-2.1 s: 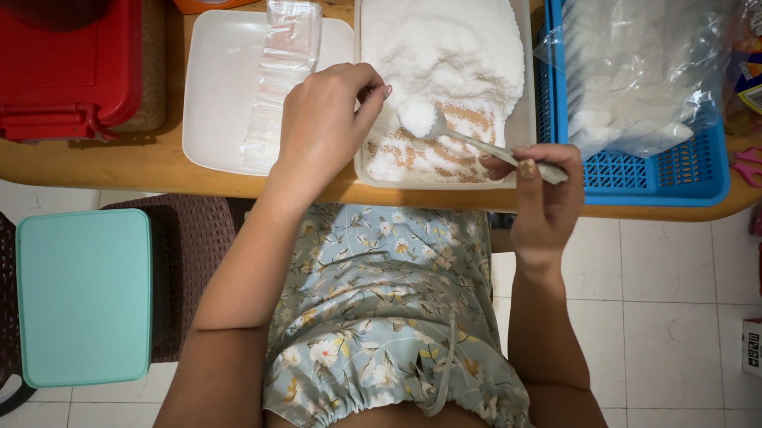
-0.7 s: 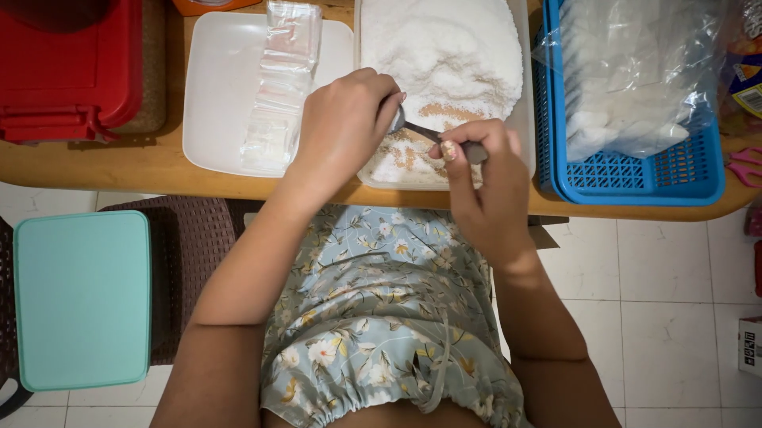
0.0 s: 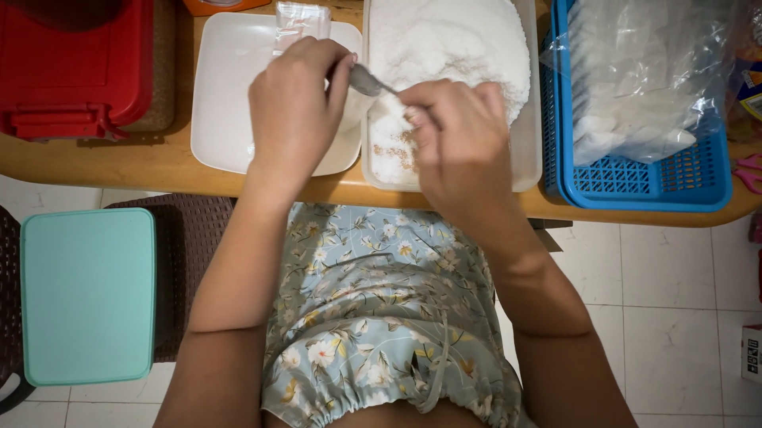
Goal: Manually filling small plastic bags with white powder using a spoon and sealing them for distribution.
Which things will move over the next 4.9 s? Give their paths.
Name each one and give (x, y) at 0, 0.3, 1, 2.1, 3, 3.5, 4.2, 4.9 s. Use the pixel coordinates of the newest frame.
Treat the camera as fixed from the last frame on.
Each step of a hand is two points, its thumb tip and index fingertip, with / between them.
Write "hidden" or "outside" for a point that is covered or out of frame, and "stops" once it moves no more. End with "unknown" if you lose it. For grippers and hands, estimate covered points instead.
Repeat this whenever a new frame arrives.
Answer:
metal spoon: (394, 93) (455, 106) (485, 101) (494, 142) (461, 155) (446, 134) (450, 111) (461, 127)
left hand: (345, 58)/(346, 66) (386, 81)/(383, 87) (388, 83)/(380, 93) (393, 93)/(385, 104) (408, 104)/(395, 117) (404, 91)/(399, 104) (390, 85)/(387, 90) (390, 84)/(384, 91)
right hand: (422, 109)/(406, 106) (494, 109)/(471, 100) (514, 111)/(507, 107) (548, 158)/(540, 155) (495, 169)/(485, 161) (463, 140)/(454, 133) (490, 112)/(472, 104) (481, 128)/(477, 129)

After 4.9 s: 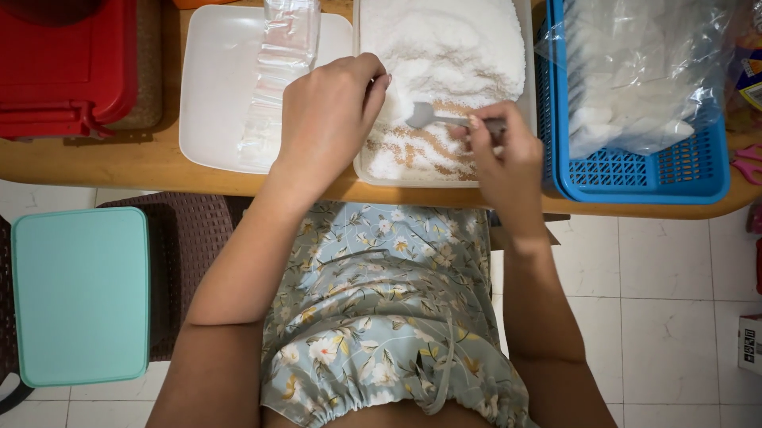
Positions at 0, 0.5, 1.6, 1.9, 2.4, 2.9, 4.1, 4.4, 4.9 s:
metal spoon: (454, 121) (448, 114) (461, 142) (452, 129) (383, 96) (445, 110) (399, 126) (437, 121) (486, 138)
left hand: (380, 78)/(374, 85) (385, 85)/(377, 91) (394, 88)/(386, 101) (398, 91)/(389, 102) (349, 58)/(349, 71) (385, 94)/(378, 96) (385, 87)/(373, 94) (377, 89)/(376, 91) (387, 90)/(378, 98)
right hand: (475, 121)/(470, 123) (470, 117)/(464, 113) (497, 154)/(494, 148) (482, 133)/(477, 130) (420, 117)/(395, 103) (482, 114)/(464, 106) (409, 133)/(401, 127) (454, 130)/(446, 126) (539, 149)/(526, 149)

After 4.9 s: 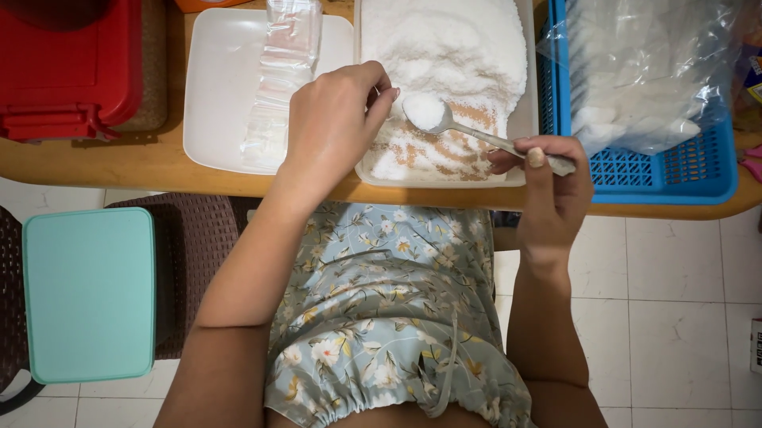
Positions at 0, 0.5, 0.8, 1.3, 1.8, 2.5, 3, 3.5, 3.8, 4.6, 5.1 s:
metal spoon: (486, 138) (468, 147) (452, 147) (380, 111) (449, 116) (467, 112) (418, 109) (470, 125) (492, 134) (441, 135) (377, 107)
left hand: (387, 91)/(378, 98) (391, 91)/(388, 102) (396, 93)/(390, 107) (356, 64)/(357, 75) (383, 80)/(381, 89) (382, 78)/(376, 90) (382, 79)/(375, 89) (383, 82)/(375, 93) (385, 86)/(376, 96) (390, 90)/(382, 104) (346, 58)/(348, 76)
right hand: (539, 149)/(526, 149) (514, 160)/(502, 157) (483, 164)/(473, 154) (411, 133)/(388, 127) (486, 121)/(467, 119) (487, 115)/(482, 113) (439, 109)/(431, 109) (509, 127)/(500, 123) (552, 140)/(537, 139) (466, 142)/(457, 136) (409, 132)/(385, 127)

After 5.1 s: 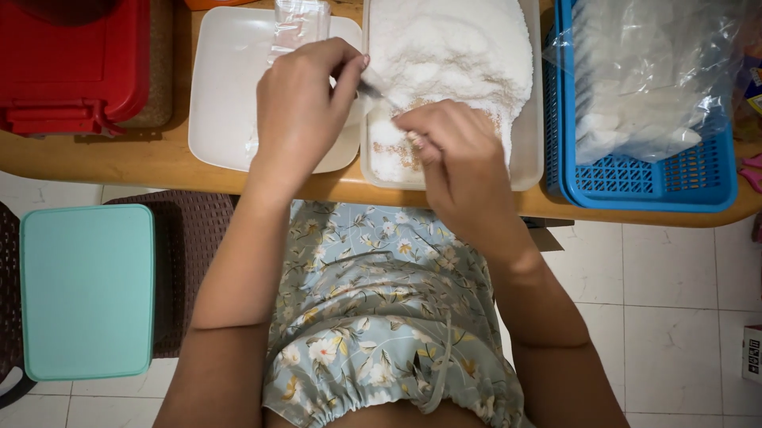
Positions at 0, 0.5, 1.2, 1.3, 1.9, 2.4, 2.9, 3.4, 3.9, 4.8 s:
metal spoon: (392, 108) (492, 113) (521, 110) (518, 107) (504, 103) stops
small clear plastic bag of white powder: (355, 113) (371, 97) (331, 76) (332, 81) (409, 127) (472, 126) (464, 113) (429, 105) (431, 103) (435, 107)
left hand: (357, 59)/(358, 77) (370, 59)/(371, 71) outside outside (404, 23)/(391, 9) (528, 37)/(516, 31) (464, 118)/outside (445, 116)/(444, 100) (448, 126)/(451, 90) (437, 117)/(447, 97)
right hand: (421, 134)/(396, 128) (539, 124)/(523, 117) (553, 104)/(584, 112) (554, 101)/(580, 109) (533, 93)/(580, 98) (432, 146)/(465, 145) (428, 158)/(431, 153) (418, 171)/(415, 153) (420, 168)/(418, 154) (489, 48)/(573, 11)

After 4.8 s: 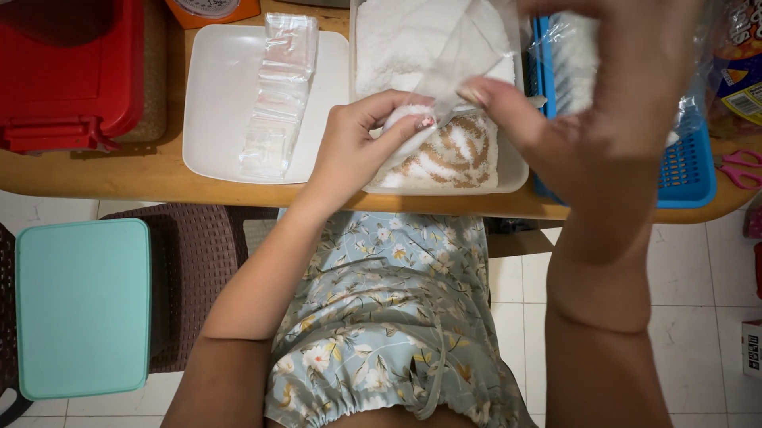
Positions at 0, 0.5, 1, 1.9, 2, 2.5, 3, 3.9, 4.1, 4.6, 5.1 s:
small clear plastic bag of white powder: (419, 113) (427, 124) (412, 112) (360, 86) (357, 82) (349, 86) (350, 75) (358, 68) (358, 66) (359, 72) (356, 72)
left hand: (423, 123)/(432, 104) (448, 176)/(454, 124) (418, 144)/(425, 136) (368, 115)/(339, 122) (357, 104)/(332, 111) (344, 112)/(323, 108) (345, 97)/(320, 97) (346, 94)/(320, 83) (348, 92)/(322, 80) (343, 105)/(320, 85) (343, 95)/(318, 94)

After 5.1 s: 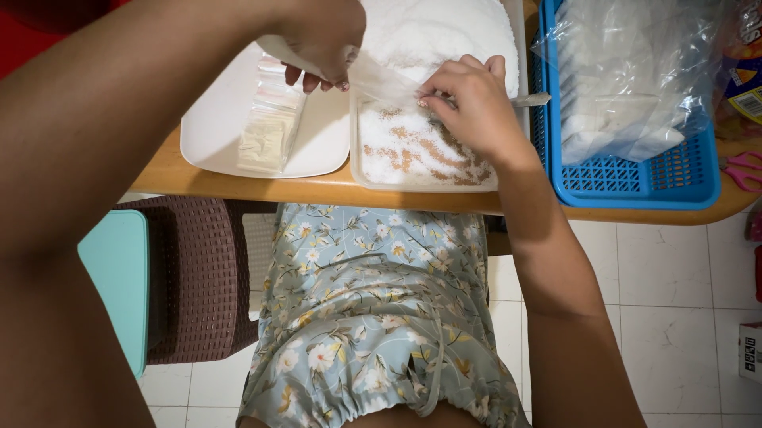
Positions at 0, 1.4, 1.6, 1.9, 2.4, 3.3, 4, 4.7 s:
small clear plastic bag of white powder: (358, 67) (417, 107) (390, 101) (383, 94) (389, 112) (422, 108) (418, 114) (422, 106)
left hand: (345, 89)/(320, 88) (429, 87)/(460, 97) (368, 32)/(437, 39) (330, 13)/outside (371, 51)/(424, 29) (436, 148)/(451, 60) (435, 135)/(447, 83) (437, 138)/(444, 88)

